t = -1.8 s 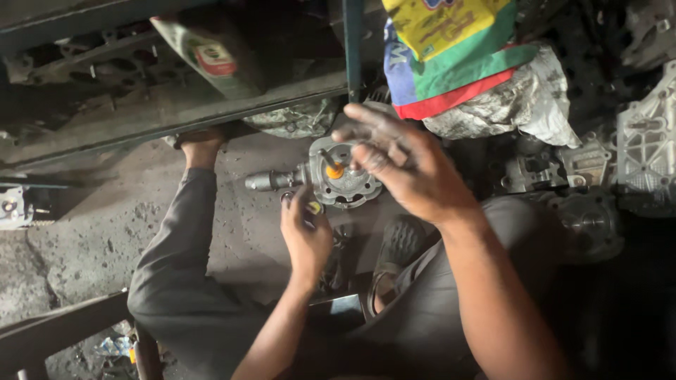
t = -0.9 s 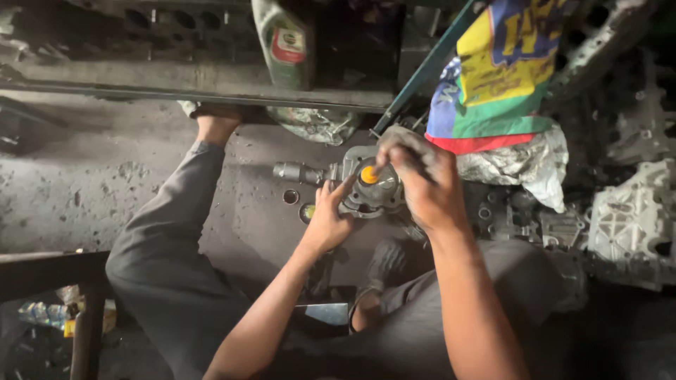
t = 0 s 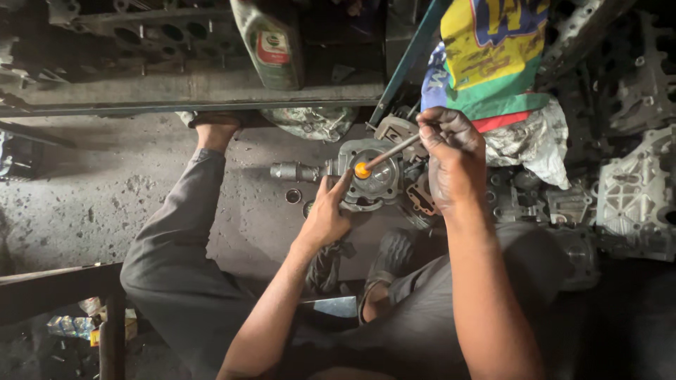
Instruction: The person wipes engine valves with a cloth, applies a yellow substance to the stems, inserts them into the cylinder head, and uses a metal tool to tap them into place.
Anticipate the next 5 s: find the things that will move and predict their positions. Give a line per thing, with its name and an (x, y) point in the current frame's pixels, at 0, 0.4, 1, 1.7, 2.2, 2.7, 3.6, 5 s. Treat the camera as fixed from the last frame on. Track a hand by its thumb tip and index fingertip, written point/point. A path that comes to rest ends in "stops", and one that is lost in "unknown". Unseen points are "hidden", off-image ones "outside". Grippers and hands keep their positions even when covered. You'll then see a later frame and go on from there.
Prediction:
valve lapping stick with orange suction cup: (395, 150) (375, 155) (373, 156) (374, 160) (377, 158) (367, 160) (352, 140) (340, 152)
left hand: (347, 213)/(348, 167) (347, 209)/(349, 164) (343, 211)/(350, 166) (340, 255)/(344, 242) (343, 252)/(341, 251) (340, 234)/(339, 231) (339, 87)/(360, 67) (330, 87)/(354, 61)
right hand: (422, 128)/(427, 114) (376, 142)/(371, 140) (369, 149)/(369, 132) (370, 147)/(382, 142) (381, 153)/(379, 145) (363, 134)/(373, 133) (376, 109)/(358, 96) (363, 142)/(361, 128)

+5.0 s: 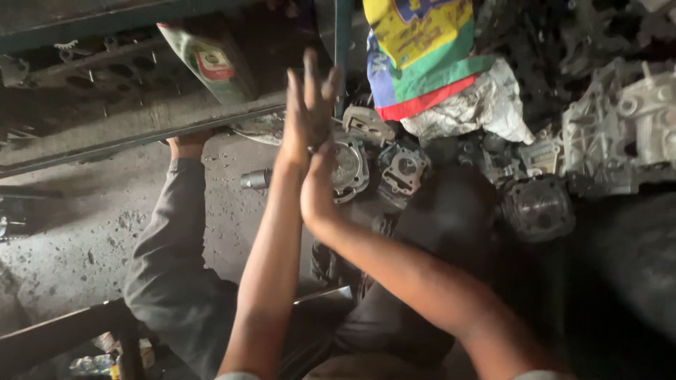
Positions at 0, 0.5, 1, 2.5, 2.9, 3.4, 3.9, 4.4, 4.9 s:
valve lapping stick with orange suction cup: (314, 148) (332, 140) hidden hidden hidden (334, 137) (347, 147) (342, 147) (339, 137)
left hand: (286, 86)/(309, 57) (308, 117)/(322, 80) (321, 122)/(332, 88) (301, 86)/(313, 52) (317, 93)/(323, 69) (296, 191)/(289, 167) (247, 187)/(253, 176) (259, 182)/(267, 174) (314, 152)/(306, 128)
right hand: (336, 134)/(334, 121) (364, 104)/(361, 90) (377, 88)/(384, 75) (347, 139)/(346, 124) (355, 116)/(358, 98) (351, 65)/(330, 76) (351, 75)/(364, 113) (338, 83)/(359, 118) (357, 71)/(332, 88)

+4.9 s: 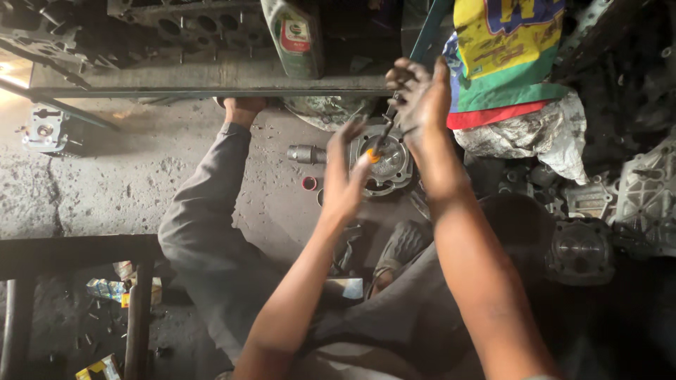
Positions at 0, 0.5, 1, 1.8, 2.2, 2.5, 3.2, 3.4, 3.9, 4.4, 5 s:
valve lapping stick with orange suction cup: (384, 133) (379, 116) (380, 125) (382, 143) (384, 145) (386, 144) (378, 142) (382, 142) (377, 140) (383, 141) (382, 148)
left hand: (362, 143)/(356, 118) (368, 105)/(390, 78) (349, 81)/(359, 55) (299, 198)/(297, 198) (319, 211)/(314, 206) (323, 213)/(319, 209) (326, 218)/(319, 212) stops
right hand: (422, 71)/(391, 83) (407, 92)/(395, 81) (391, 104)/(386, 91) (384, 135)/(382, 127) (396, 132)/(390, 132) (386, 130)/(384, 126) (382, 128)/(381, 128) (383, 136)/(386, 136) (385, 120)/(380, 125) (385, 132)/(390, 124) (386, 130)/(397, 125)

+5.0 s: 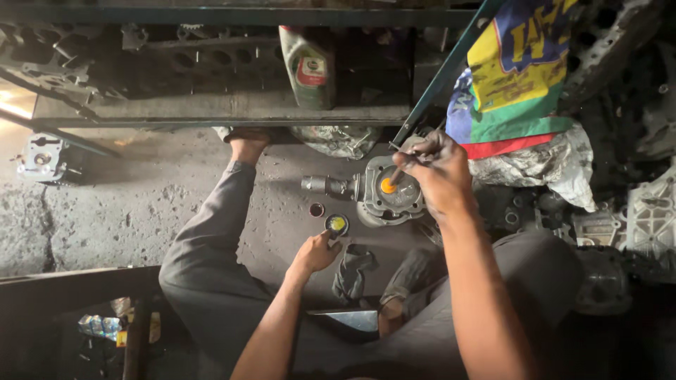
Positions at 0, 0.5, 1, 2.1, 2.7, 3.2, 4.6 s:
valve lapping stick with orange suction cup: (399, 172) (398, 176) (381, 182) (390, 172) (390, 165) (388, 164) (392, 160)
left hand: (341, 243)/(333, 234) (340, 242)/(335, 230) (337, 250)/(334, 248) (339, 239)/(326, 219) (342, 243)/(338, 221) (347, 241)/(338, 223) (342, 225)/(363, 185)
right hand: (405, 156)/(416, 151) (400, 162)/(404, 157) (398, 178)/(390, 162) (406, 167)/(399, 152) (390, 158)/(399, 133) (385, 161)/(401, 132) (393, 151)/(399, 126)

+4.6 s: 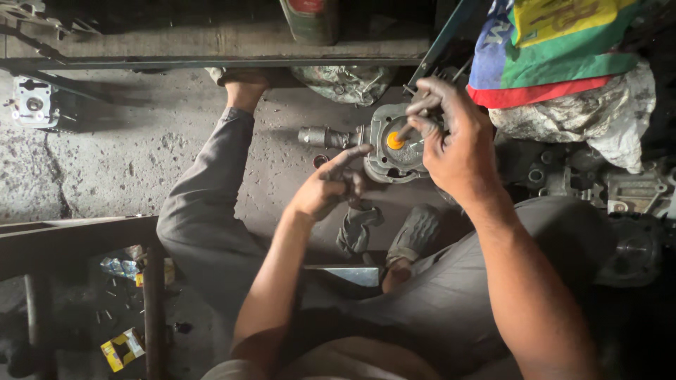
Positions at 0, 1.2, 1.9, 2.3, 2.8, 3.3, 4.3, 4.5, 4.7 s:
valve lapping stick with orange suction cup: (409, 127) (407, 125) (422, 121) (406, 132) (406, 127) (411, 120) (407, 122) (405, 123) (404, 127)
left hand: (344, 196)/(370, 150) (368, 191)/(377, 137) (369, 192)/(381, 140) (354, 185)/(375, 134) (359, 186)/(377, 141) (365, 184)/(377, 141) (356, 184)/(376, 135) (360, 184)/(377, 134) (366, 186)/(375, 134)
right hand: (411, 116)/(422, 83) (414, 112)/(419, 102) (461, 92)/(460, 83) (407, 118)/(416, 109) (413, 112)/(414, 103) (428, 101)/(420, 92) (417, 105)/(415, 100) (407, 111)/(414, 107) (401, 113)/(426, 113)

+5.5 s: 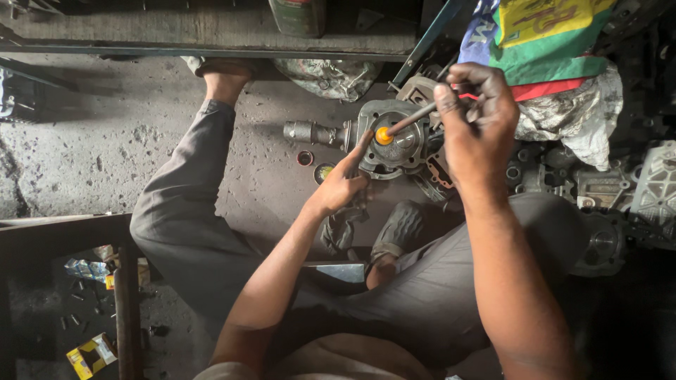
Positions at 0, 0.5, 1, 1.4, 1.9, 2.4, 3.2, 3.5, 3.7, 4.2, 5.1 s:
valve lapping stick with orange suction cup: (413, 117) (413, 116) (400, 118) (396, 126) (397, 122) (404, 123) (390, 128) (394, 119) (393, 120) (396, 135) (396, 135)
dark grey rag: (341, 227) (341, 227) (341, 227) (341, 227) (341, 227) (344, 229) (358, 223) (354, 220) (345, 221) (349, 257) hidden
left hand: (364, 185)/(368, 129) (367, 186)/(369, 130) (336, 175)/(363, 125) (356, 175)/(369, 128) (371, 184)/(369, 125) (354, 219)/(353, 198) (358, 199)/(359, 199) (354, 197)/(356, 199) (345, 210)/(345, 207) (353, 255)/(346, 228) (373, 198)/(379, 144)
right hand: (437, 92)/(448, 79) (441, 87)/(447, 81) (407, 106)/(405, 97) (393, 116)/(407, 106) (404, 108)/(411, 98) (409, 107)/(406, 104) (410, 56)/(417, 99) (417, 60)/(430, 95) (402, 61)/(418, 99) (502, 65)/(451, 81) (490, 188)/(491, 149)

